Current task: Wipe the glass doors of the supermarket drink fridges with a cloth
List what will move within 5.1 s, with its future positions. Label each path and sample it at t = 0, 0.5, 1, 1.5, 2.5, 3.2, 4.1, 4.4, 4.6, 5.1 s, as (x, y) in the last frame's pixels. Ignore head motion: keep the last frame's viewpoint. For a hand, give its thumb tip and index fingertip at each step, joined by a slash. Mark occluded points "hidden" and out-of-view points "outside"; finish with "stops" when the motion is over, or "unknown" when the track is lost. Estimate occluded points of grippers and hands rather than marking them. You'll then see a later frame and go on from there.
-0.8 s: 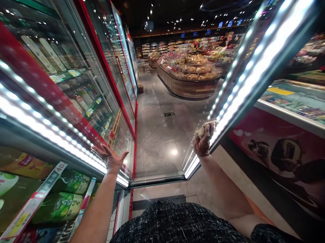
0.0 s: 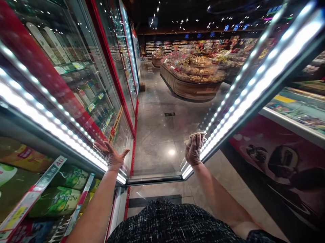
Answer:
beige cleaning cloth: (196, 139) (189, 143) (182, 145) (176, 146) (165, 148) (156, 144) (137, 151) (135, 146) (131, 145) (123, 145)
left hand: (129, 148)/(105, 140) (129, 148)/(105, 140) (129, 148)/(105, 141) (129, 149)/(105, 142) (128, 149)/(108, 141) (126, 150)/(111, 141) (124, 153)/(112, 142) (122, 155)/(113, 143) (122, 155)/(113, 143) (111, 158)/(113, 145)
right hand: (187, 144)/(194, 137) (182, 148)/(183, 141) (177, 150)/(174, 142) (172, 150)/(166, 144) (162, 152)/(155, 148) (154, 149)/(145, 144) (137, 157)/(129, 154) (135, 153)/(124, 150) (130, 151)/(119, 146) (123, 153)/(112, 149)

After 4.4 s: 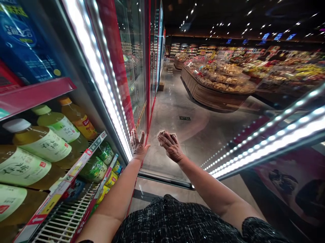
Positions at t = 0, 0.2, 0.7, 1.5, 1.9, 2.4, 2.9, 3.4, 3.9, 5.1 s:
beige cleaning cloth: (166, 138) (163, 136) (155, 135) (146, 136) (139, 130) (135, 130) (136, 126) (148, 125) (163, 135) (190, 140)
left hand: (149, 144)/(143, 131) (149, 144)/(143, 131) (140, 144)/(144, 133) (124, 127)/(133, 118) (123, 127)/(132, 118) (125, 127)/(132, 118) (117, 119)/(121, 105) (127, 127)/(120, 105) (131, 128)/(118, 105) (139, 132)/(124, 109)
right hand: (164, 145)/(157, 139) (161, 141)/(154, 135) (154, 142)/(146, 136) (145, 143)/(138, 138) (137, 137)/(130, 132) (129, 137)/(124, 134) (133, 133)/(126, 126) (147, 132)/(139, 123) (162, 142)/(154, 133) (183, 145)/(179, 136)

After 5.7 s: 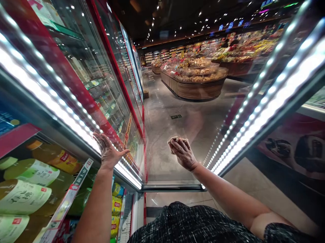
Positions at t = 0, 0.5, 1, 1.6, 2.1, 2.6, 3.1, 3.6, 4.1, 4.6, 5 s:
beige cleaning cloth: (178, 144) (191, 141) (210, 135) (227, 131) (249, 120) (240, 117) (231, 119) (220, 124) (204, 135) (192, 142) (188, 136)
left hand: (129, 149)/(100, 132) (138, 143)/(104, 134) (140, 143)/(113, 137) (153, 147)/(127, 141) (153, 147)/(128, 143) (152, 148)/(129, 144) (149, 151)/(130, 144) (147, 154)/(133, 144) (146, 155)/(134, 145) stops
right hand: (176, 151)/(168, 145) (189, 147)/(180, 141) (203, 142)/(199, 133) (220, 136)/(218, 127) (234, 127)/(237, 116) (228, 126)/(235, 114) (219, 126)/(230, 114) (209, 130)/(218, 119) (196, 140)/(200, 131) (188, 147)/(187, 138) (183, 142)/(181, 134)

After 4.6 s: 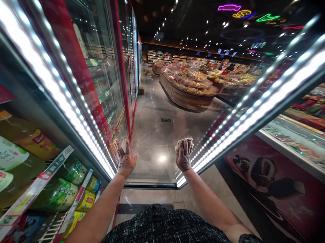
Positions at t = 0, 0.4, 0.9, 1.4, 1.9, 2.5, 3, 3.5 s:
beige cleaning cloth: (184, 146) (182, 140) (173, 139) (170, 135) (158, 131) (149, 132) (138, 132) (130, 133)
left hand: (135, 153)/(127, 139) (134, 153)/(126, 140) (133, 154)/(126, 141) (131, 147)/(108, 136) (131, 147)/(110, 136) (125, 147)/(110, 136) (130, 146)/(111, 136) (129, 145)/(103, 140)
right hand: (179, 150)/(181, 142) (175, 145)/(177, 137) (168, 145)/(165, 137) (164, 141)/(162, 131) (155, 140)/(148, 131) (145, 141)/(138, 132) (135, 142)/(127, 133) (129, 143)/(119, 136)

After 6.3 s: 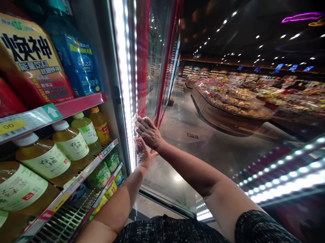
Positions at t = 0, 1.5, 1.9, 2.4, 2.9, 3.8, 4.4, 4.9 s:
beige cleaning cloth: (143, 126) (171, 145) (184, 145) (202, 146) (210, 149) (219, 165) (240, 172) (261, 178)
left hand: (156, 151)/(140, 139) (157, 151)/(142, 134) (157, 151)/(140, 134) (158, 151)/(141, 134) (160, 151)/(153, 133) (170, 149)/(155, 127) stops
right hand: (139, 132)/(133, 126) (171, 152)/(164, 145) (182, 152)/(177, 144) (195, 152)/(193, 143) (204, 156)/(200, 146) (214, 168)/(210, 158) (228, 173)/(234, 164) (243, 176)/(258, 170)

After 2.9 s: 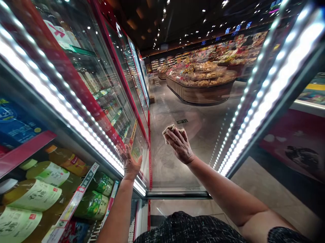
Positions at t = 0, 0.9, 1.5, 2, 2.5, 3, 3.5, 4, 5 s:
beige cleaning cloth: (173, 134) (189, 144) (205, 141) (220, 139) (234, 133) (253, 119) (259, 102) (244, 108) (216, 132)
left hand: (140, 155)/(125, 143) (148, 149)/(124, 137) stops
right hand: (172, 143)/(164, 136) (187, 148)/(179, 142) (199, 147)/(197, 138) (209, 144)/(214, 134) (221, 137)/(231, 127) (235, 126)/(242, 114) (239, 113)/(247, 99) (230, 117)/(239, 103) (208, 139)/(209, 130)

